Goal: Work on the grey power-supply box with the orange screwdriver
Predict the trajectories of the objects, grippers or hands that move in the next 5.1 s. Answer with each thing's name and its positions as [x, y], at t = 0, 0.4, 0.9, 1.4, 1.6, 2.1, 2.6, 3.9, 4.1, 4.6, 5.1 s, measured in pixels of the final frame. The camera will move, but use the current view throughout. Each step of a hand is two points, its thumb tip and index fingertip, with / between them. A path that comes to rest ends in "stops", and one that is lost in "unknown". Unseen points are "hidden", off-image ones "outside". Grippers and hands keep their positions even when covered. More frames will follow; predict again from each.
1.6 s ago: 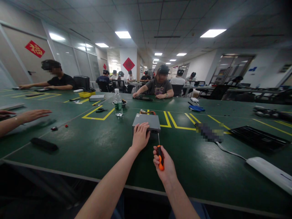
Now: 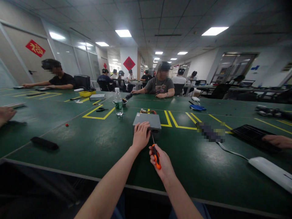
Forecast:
orange and black screwdriver: [156, 155] [155, 154] [153, 155] [150, 152] [151, 151] [155, 147] [152, 146] [161, 146] [161, 145] [160, 146] [157, 145]
left hand: [149, 131]/[151, 126] [149, 131]/[151, 126] [152, 134]/[153, 130] [152, 132]/[152, 133] [152, 132]/[152, 133] [149, 129]/[155, 123] stops
right hand: [155, 144]/[151, 148] [150, 145]/[154, 149] [151, 143]/[151, 147] [157, 157]/[155, 145] [155, 169]/[143, 161] [152, 157]/[151, 157] [152, 157]/[151, 156] [161, 150]/[159, 148] [162, 149]/[159, 148] [158, 151]/[156, 148] [159, 160]/[154, 153]

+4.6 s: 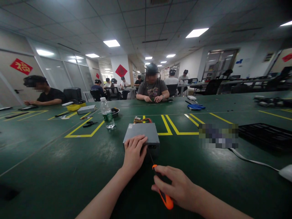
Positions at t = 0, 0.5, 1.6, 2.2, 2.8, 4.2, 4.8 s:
orange and black screwdriver: [159, 177] [154, 175] [170, 181] [172, 175] [166, 175] [165, 178] [165, 178]
right hand: [157, 187]/[154, 180] [160, 205]/[151, 192] [170, 187]/[169, 191] [170, 182]/[169, 184] [172, 204]/[162, 190] outside/[164, 191] outside/[163, 188]

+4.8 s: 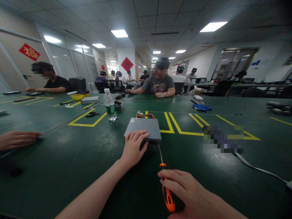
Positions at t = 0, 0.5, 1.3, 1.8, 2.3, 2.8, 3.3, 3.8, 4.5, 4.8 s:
orange and black screwdriver: [165, 175] [164, 175] [161, 178] [157, 173] [152, 171] [151, 172] [153, 168] [151, 170] stops
right hand: outside/[161, 185] outside/[161, 185] outside/[160, 193] [161, 205]/[154, 186] [156, 210]/[147, 187] [153, 210]/[145, 189] [159, 190]/[148, 185] [155, 205]/[145, 188] [151, 200]/[149, 190] [153, 205]/[143, 190]

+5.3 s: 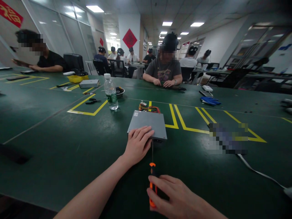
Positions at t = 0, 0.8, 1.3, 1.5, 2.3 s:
orange and black screwdriver: [153, 173] [156, 175] [156, 174] [158, 175] [175, 176]
right hand: [153, 207]/[149, 194] [155, 212]/[150, 194] [158, 211]/[151, 190] [159, 205]/[158, 191] [177, 194]/[171, 189]

